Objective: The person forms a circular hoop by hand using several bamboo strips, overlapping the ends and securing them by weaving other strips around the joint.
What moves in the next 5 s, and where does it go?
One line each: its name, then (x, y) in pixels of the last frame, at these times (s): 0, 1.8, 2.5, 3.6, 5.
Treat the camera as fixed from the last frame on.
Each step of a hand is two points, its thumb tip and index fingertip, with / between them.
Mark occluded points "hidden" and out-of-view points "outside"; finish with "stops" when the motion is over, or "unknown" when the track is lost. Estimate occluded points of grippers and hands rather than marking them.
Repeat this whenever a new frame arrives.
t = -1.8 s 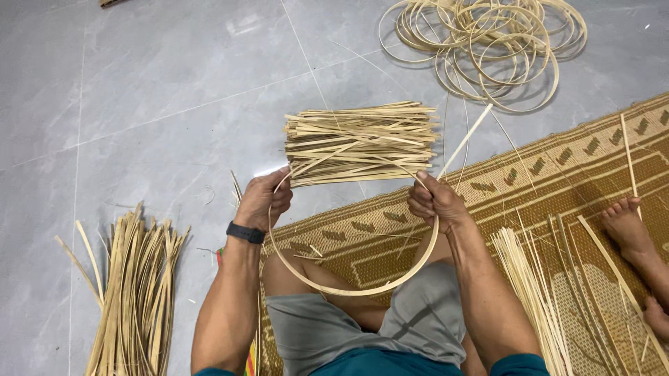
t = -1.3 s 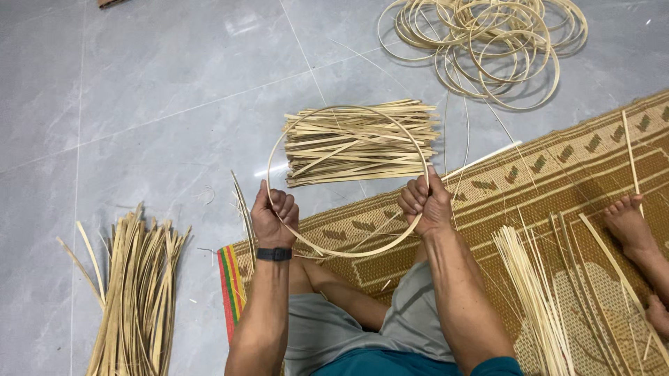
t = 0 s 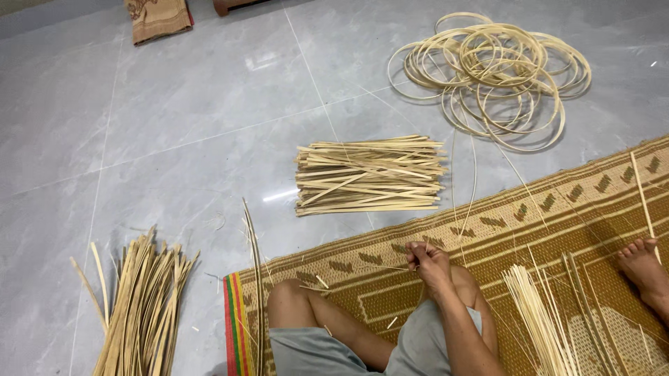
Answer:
long flat bamboo hoop strip: (257, 282) (441, 339) (348, 334) (359, 330) (358, 232)
thin bamboo binding strip: (392, 267) outside (388, 335) (399, 328) (388, 287)
left hand: (254, 315)/(234, 321) (226, 297)/(232, 293) (325, 284)/(324, 292) (356, 312)/(362, 320) (334, 276)/(344, 276)
right hand: (413, 245)/(406, 248) (578, 282)/(616, 269) (399, 310)/(360, 299) (390, 314)/(380, 293) (416, 298)/(419, 297)

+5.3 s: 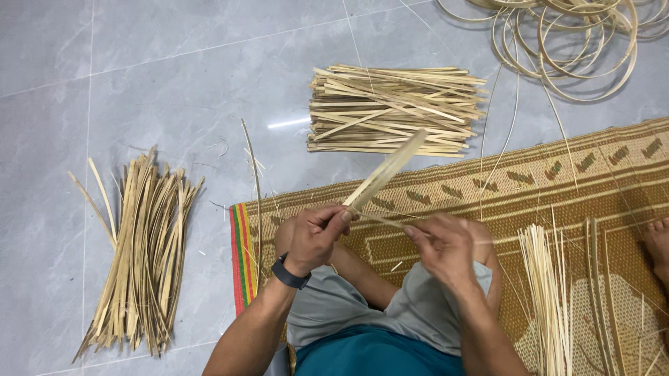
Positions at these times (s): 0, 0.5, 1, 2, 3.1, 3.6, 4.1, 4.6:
long flat bamboo hoop strip: (383, 174) (382, 180) (394, 199) (396, 197) (348, 184) (416, 222) (349, 183) (386, 193)
thin bamboo binding strip: (392, 223) (377, 227) (365, 210) (367, 222) (350, 225) (383, 242) (354, 223) (346, 207)
left hand: (350, 216)/(358, 215) (364, 221)/(369, 221) (363, 222)/(367, 219) (368, 237)/(374, 232) (353, 232)/(354, 226) (379, 253)/(387, 252) (347, 227)/(353, 215) (350, 217)/(343, 203)
right hand: (407, 229)/(406, 220) (376, 226)/(375, 219) (389, 211)/(392, 203) (372, 216)/(363, 214) (363, 231)/(360, 220) (362, 218)/(357, 225) (360, 237)/(359, 228) (348, 214)/(332, 214)

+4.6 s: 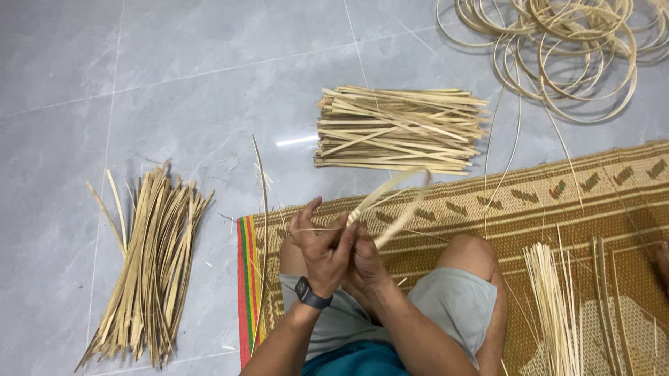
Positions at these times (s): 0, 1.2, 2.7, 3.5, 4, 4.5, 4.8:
long flat bamboo hoop strip: (389, 207) (368, 299) (376, 220) (399, 242) (334, 122) (368, 253) (416, 292)
thin bamboo binding strip: (350, 220) (346, 249) hidden hidden hidden hidden hidden
thin bamboo binding strip: hidden hidden (343, 233) (375, 248) (412, 239) (370, 231) (376, 235)
left hand: (355, 230)/(348, 216) (351, 257)/(349, 256) (323, 210)/(324, 204) (367, 220)/(371, 213) (369, 222)/(370, 220) (367, 218)/(369, 212) (364, 225)/(371, 234)
right hand: (353, 227)/(337, 227) (355, 256)/(348, 245) (422, 235)/(410, 226) (381, 284)/(379, 284) (452, 254)/(431, 254) (403, 236)/(412, 210) (375, 243)/(393, 226)

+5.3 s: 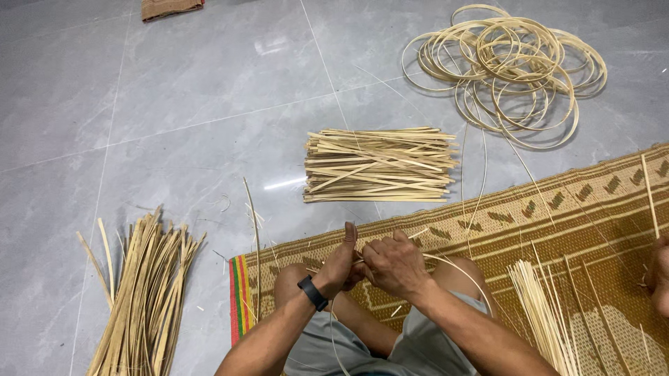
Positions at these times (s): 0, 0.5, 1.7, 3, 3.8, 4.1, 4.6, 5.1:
long flat bamboo hoop strip: (410, 324) (395, 307) (367, 255) (446, 150) hidden hidden hidden hidden
long flat bamboo hoop strip: (259, 280) (259, 280) (259, 280) (259, 280) (249, 296) (359, 290) (430, 296) (362, 331)
thin bamboo binding strip: hidden hidden (429, 200) (478, 221) (393, 261) (515, 235) (655, 272) (466, 219)
left hand: (346, 226)/(353, 272) (347, 237)/(345, 262) (297, 202)/(297, 220) (276, 244)/(270, 237) (251, 309)/(248, 311) (309, 320)/(302, 318) (201, 348)/(196, 353) (213, 260)/(224, 263)
right hand: (356, 267)/(373, 259) (385, 235)/(404, 245) (436, 214)/(420, 222) (483, 206)/(473, 207) (417, 243)/(406, 257) (499, 220)/(486, 208) (642, 253)/(658, 256) (465, 221)/(468, 210)

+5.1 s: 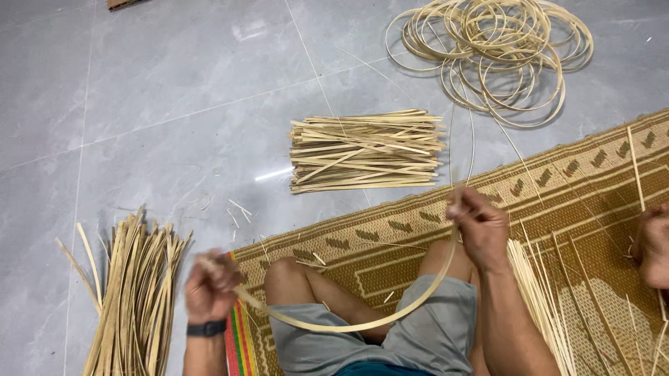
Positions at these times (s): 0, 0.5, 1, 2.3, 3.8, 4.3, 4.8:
long flat bamboo hoop strip: (350, 327) (360, 298) (352, 313) (326, 221) (343, 199) (348, 209) (383, 243)
thin bamboo binding strip: (456, 204) (383, 280) (368, 293) (411, 222) (365, 242) (360, 252) (360, 249)
left hand: (201, 260)/(213, 262) (311, 248)/(311, 257) (349, 272)/(346, 286) (306, 238)/(322, 240) (333, 248)/(342, 244) (335, 249)/(344, 245) (358, 262)/(363, 267)
right hand: (454, 206)/(457, 195) (402, 267)/(370, 260) (373, 288)/(349, 284) (431, 244)/(419, 240) (372, 252)/(372, 248) (373, 261)/(373, 259) (370, 245)/(375, 238)

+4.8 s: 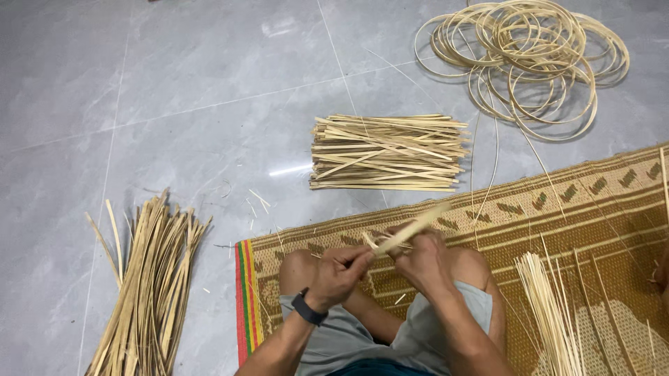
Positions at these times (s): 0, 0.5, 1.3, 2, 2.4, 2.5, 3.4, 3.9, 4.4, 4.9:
long flat bamboo hoop strip: (406, 232) (387, 213) (359, 232) (425, 255) (361, 229) (366, 210) (352, 228) (349, 231) (366, 316) (348, 296)
thin bamboo binding strip: (373, 243) (370, 256) (356, 252) (382, 278) (344, 276) (355, 256) (357, 274) (318, 257) (326, 278) (324, 263)
left hand: (370, 256)/(375, 262) (361, 247)/(367, 251) (366, 264)/(369, 261) (385, 292)/(392, 287) (359, 269)/(363, 267) (348, 257)/(355, 254) (347, 261)/(351, 247) (317, 267)/(311, 254) (324, 281)/(325, 282) (323, 266)/(327, 267)
right hand: (384, 241)/(389, 234) (387, 283)/(380, 283) (367, 263)/(362, 250) (367, 268)/(365, 271) (363, 271)/(358, 261) (365, 277)/(361, 273) (359, 276)/(354, 270) (312, 260)/(295, 261) (324, 269)/(328, 267) (328, 274)/(330, 266)

